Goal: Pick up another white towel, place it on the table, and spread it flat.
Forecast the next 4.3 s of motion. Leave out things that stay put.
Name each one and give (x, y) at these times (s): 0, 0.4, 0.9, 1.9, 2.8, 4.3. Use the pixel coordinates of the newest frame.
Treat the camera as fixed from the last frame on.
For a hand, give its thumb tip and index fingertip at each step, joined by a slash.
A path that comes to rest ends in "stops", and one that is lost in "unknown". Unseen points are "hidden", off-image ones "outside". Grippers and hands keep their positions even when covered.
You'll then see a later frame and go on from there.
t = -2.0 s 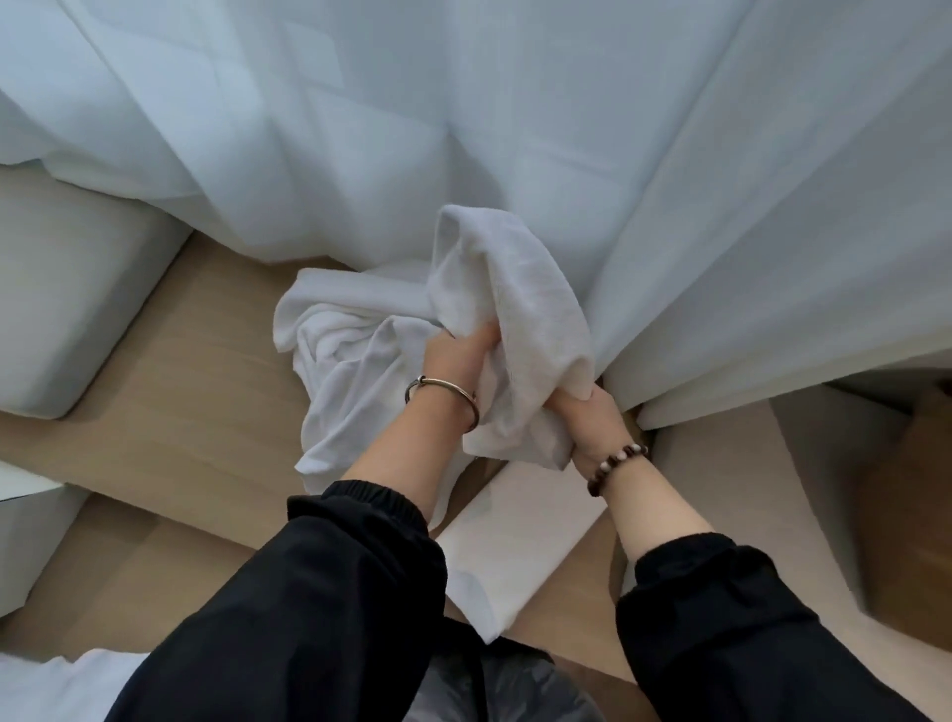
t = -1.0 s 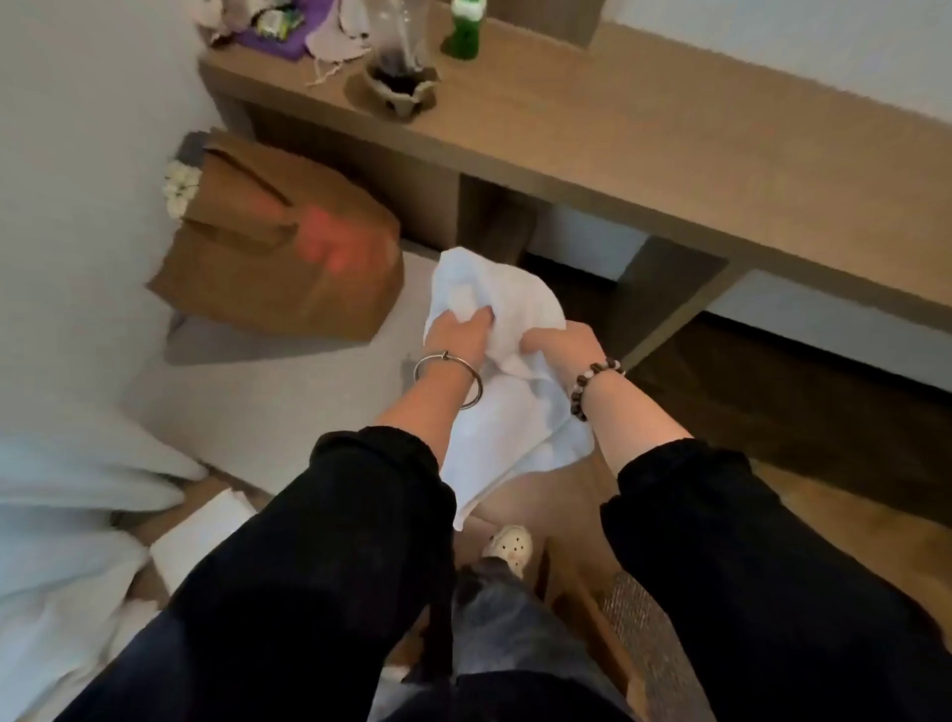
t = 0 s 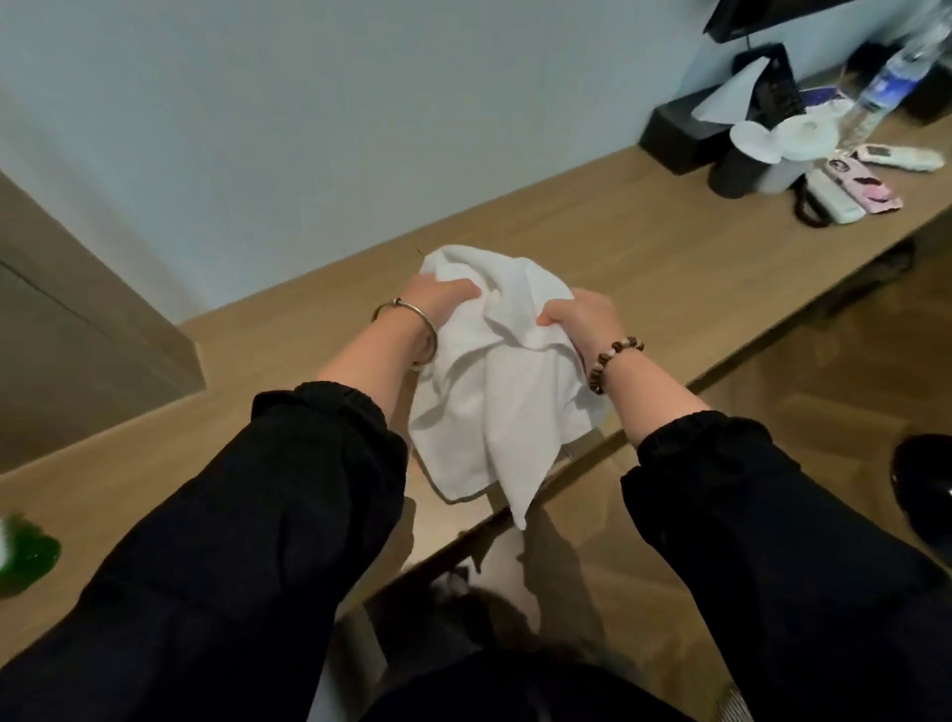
white towel: (498, 372) (473, 341) (470, 343) (463, 348) (460, 245) (500, 298)
left hand: (477, 286)/(460, 281) (477, 361)/(469, 308) (457, 359)/(466, 314) (405, 346)/(426, 340) (350, 205)/(374, 183) (466, 319)/(452, 302)
right hand: (541, 317)/(551, 310) (481, 380)/(511, 329) (503, 385)/(523, 342) (525, 340)/(529, 344) (557, 216)/(546, 204) (547, 316)/(548, 285)

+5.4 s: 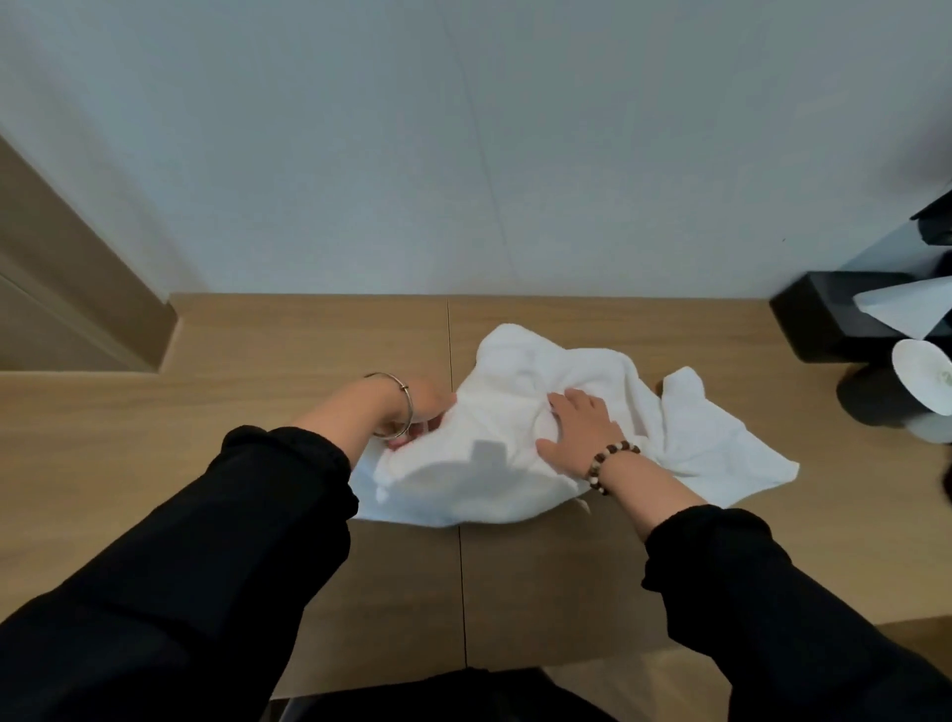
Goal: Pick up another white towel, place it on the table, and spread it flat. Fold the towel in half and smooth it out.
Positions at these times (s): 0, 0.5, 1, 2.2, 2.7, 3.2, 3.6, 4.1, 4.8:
white towel: (543, 424) (535, 429) (536, 442) (486, 433) (443, 469) (439, 469) (456, 453) (454, 453) (454, 424)
left hand: (445, 400)/(433, 428) (490, 410)/(462, 416) (480, 432)/(470, 445) (418, 431)/(418, 416) (475, 443)/(474, 398) (475, 451)/(476, 402) (473, 456)/(482, 411) (466, 447)/(470, 402) (478, 457)/(488, 459)
right hand: (536, 438)/(548, 392) (540, 440)/(549, 393) (539, 433)/(550, 394) (495, 449)/(502, 412) (597, 439)/(600, 410) (618, 437)/(619, 436) (718, 263)/(712, 238) (605, 425)/(593, 423) (635, 473)/(621, 475)

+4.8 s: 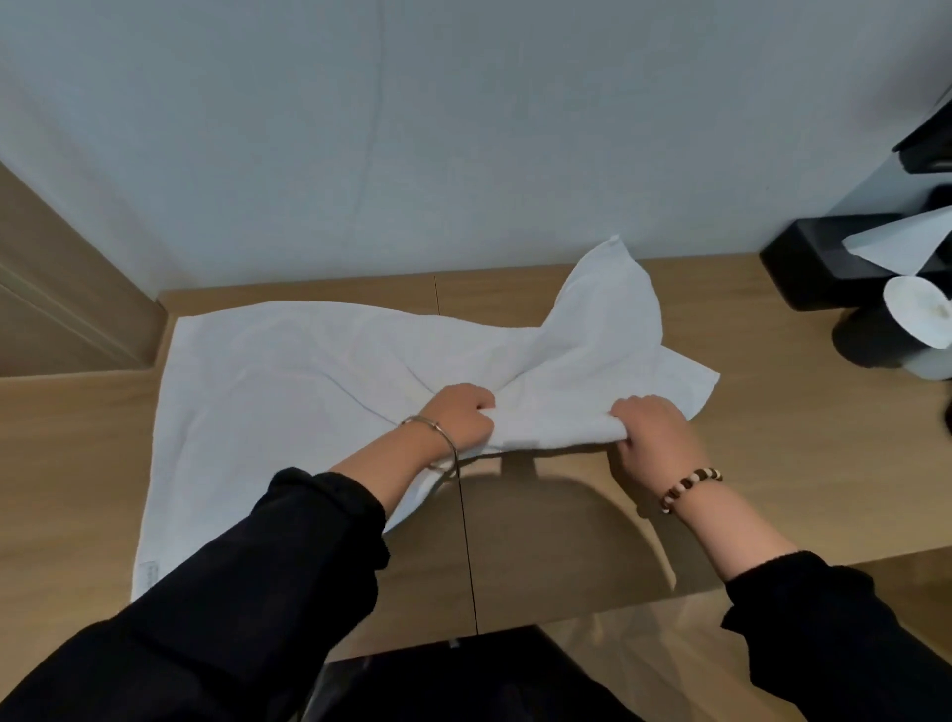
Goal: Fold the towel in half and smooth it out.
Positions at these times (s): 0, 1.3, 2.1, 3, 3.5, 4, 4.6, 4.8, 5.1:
white towel: (446, 395) (434, 432) (428, 426) (476, 445) (465, 442) stops
left hand: (473, 424)/(482, 424) (512, 398)/(513, 349) (545, 435)/(537, 380) (435, 430)/(426, 386) (408, 368)/(399, 330) (428, 360)/(417, 320) (470, 351)/(464, 311) stops
right hand: (630, 427)/(616, 430) (667, 404)/(663, 369) (716, 440)/(729, 428) (495, 414)/(498, 373) (478, 347)/(488, 311) (481, 357)/(492, 322) (515, 340)/(526, 308) (570, 319)/(580, 289) (512, 345)/(508, 314)

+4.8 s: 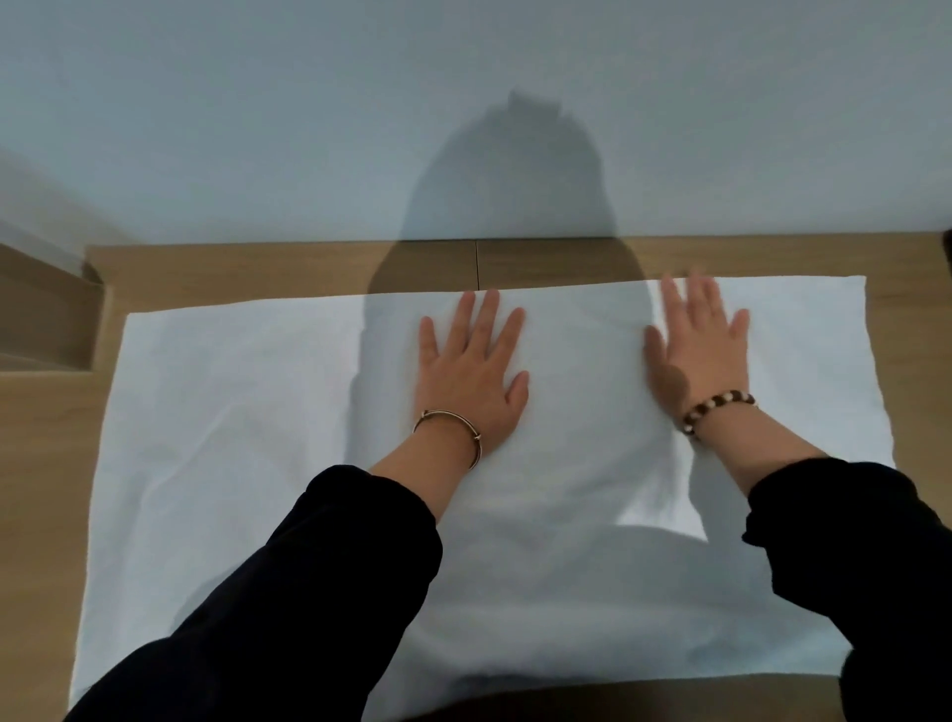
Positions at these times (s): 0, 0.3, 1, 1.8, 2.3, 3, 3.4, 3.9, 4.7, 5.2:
white towel: (498, 479) (498, 479) (498, 479) (498, 479) (498, 479) (522, 465) (539, 461) (539, 461) (498, 486) (546, 523)
left hand: (520, 366)/(513, 302) (522, 368)/(511, 302) (639, 408)/(634, 344) (640, 407)/(643, 349) (682, 494)/(682, 428) (608, 482)/(621, 420) (481, 534)/(483, 470) (250, 580)/(220, 521) (127, 595)/(95, 571) (183, 582)/(155, 625)
right hand: (658, 324)/(679, 278) (579, 367)/(574, 312) (759, 325)/(778, 284) (777, 421)/(819, 378) (840, 520)/(862, 472) (685, 523)/(710, 465) (592, 520)/(605, 457) (400, 540)/(403, 471) (313, 597)/(305, 528) (428, 531)/(431, 477)

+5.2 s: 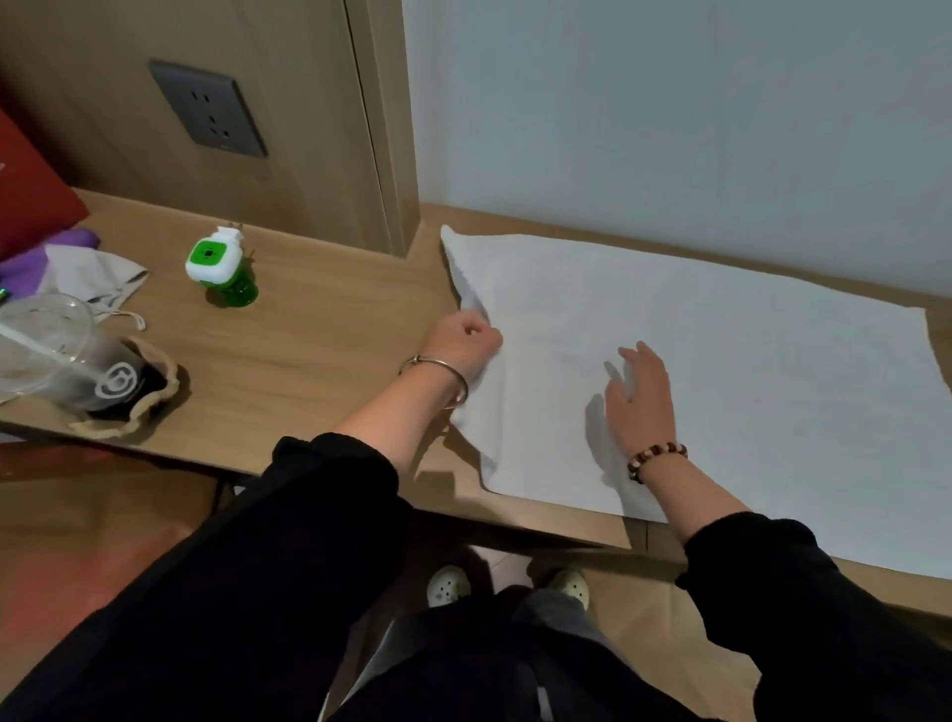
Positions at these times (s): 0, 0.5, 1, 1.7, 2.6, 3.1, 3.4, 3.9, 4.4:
white towel: (699, 387) (740, 400) (647, 439) (604, 424) (629, 421) (657, 414) (638, 428) (639, 404) (651, 402)
left hand: (493, 342)/(491, 346) (577, 447)/(593, 407) (550, 383)/(528, 345) (591, 351)/(596, 312) (588, 317)/(605, 287) (598, 291)/(633, 281) (584, 426)/(602, 381) (592, 345)/(606, 309) (586, 314)/(613, 299)
right hand: (618, 377)/(621, 348) (657, 395)/(658, 394) (621, 383)/(624, 336) (685, 362)/(706, 331) (738, 321)/(732, 294) (869, 296)/(845, 292) (760, 459)/(737, 401) (744, 371)/(735, 324) (808, 327)/(763, 308)

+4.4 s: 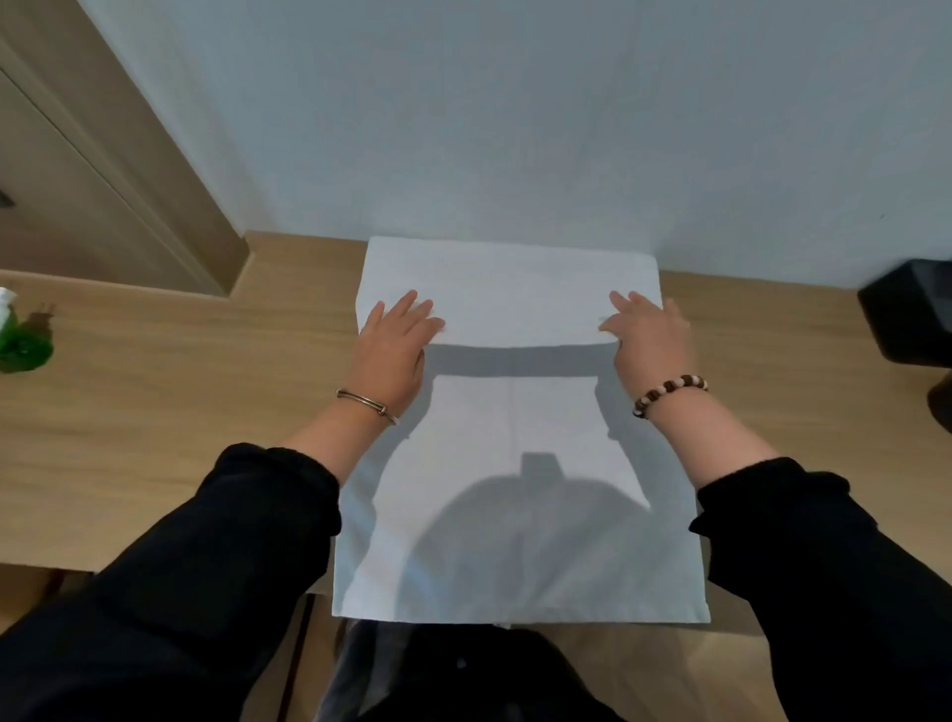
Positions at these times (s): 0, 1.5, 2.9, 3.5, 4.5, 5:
white towel: (518, 424) (515, 398) (508, 449) (507, 446) (503, 452) (509, 456)
left hand: (399, 346)/(434, 325) (352, 425)/(358, 411) (331, 535)/(316, 538) (448, 584)/(461, 543) (436, 591)/(437, 586) (425, 619)/(428, 614)
right hand: (637, 339)/(599, 320) (665, 435)/(669, 432) (686, 555)/(690, 548) (546, 580)/(540, 566) (544, 583)/(546, 578) (555, 601)/(543, 589)

